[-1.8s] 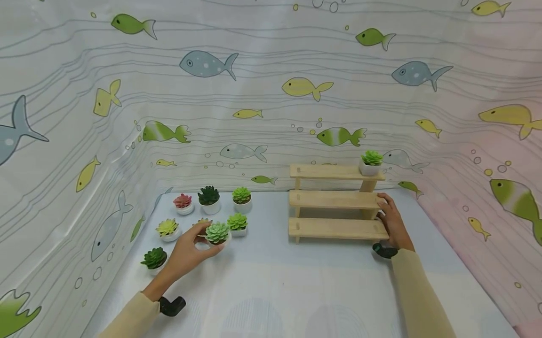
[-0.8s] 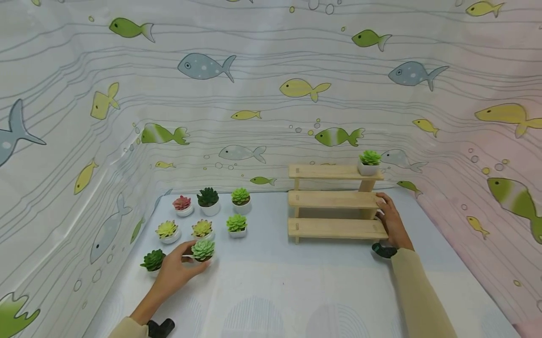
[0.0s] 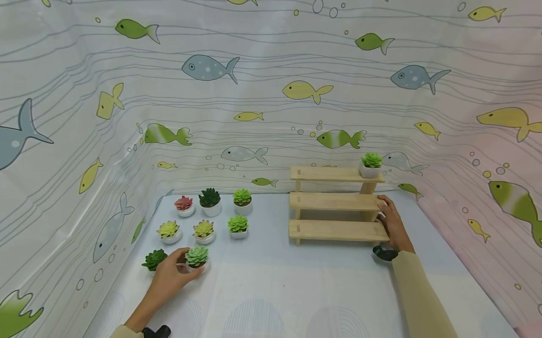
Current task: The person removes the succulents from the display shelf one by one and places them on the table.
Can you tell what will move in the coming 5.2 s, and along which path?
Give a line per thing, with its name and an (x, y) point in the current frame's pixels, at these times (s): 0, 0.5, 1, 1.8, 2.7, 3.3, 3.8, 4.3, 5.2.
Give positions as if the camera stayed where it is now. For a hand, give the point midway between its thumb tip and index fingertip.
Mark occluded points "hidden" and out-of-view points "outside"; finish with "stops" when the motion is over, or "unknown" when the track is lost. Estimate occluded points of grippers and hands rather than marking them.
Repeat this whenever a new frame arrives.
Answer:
left hand: (192, 261) (192, 262) (197, 252) (225, 211) (274, 190) (297, 182) (318, 176) (338, 172) (355, 170)

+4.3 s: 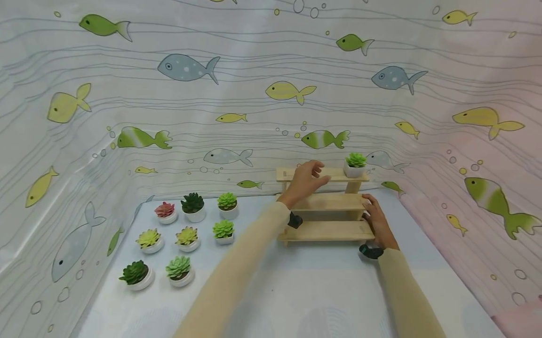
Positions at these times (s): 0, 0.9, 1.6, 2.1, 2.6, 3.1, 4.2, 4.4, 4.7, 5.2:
bright green succulent in white pot: (355, 164) (355, 164) (355, 166) (355, 167) (351, 168) (348, 168) (341, 175) (338, 176) (333, 178) (329, 182)
left hand: (323, 172) (340, 170) (344, 165) (349, 165) (345, 167) (343, 168) (334, 175) (331, 176) (327, 179) (322, 183)

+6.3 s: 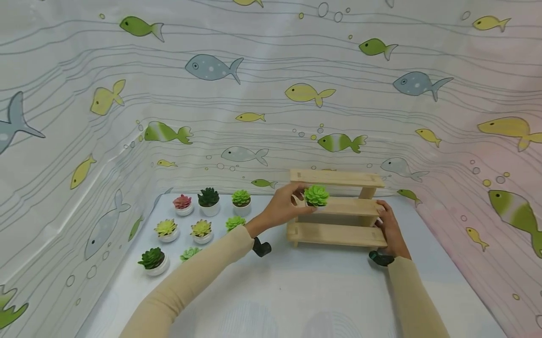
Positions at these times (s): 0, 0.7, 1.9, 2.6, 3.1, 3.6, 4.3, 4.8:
bright green succulent in white pot: (316, 199) (297, 205) (273, 225) (254, 234) (242, 241) (238, 247) (234, 253) (234, 256)
left hand: (309, 199) (290, 206) (266, 227) (247, 236) (235, 242) (229, 248) (226, 254) (226, 257)

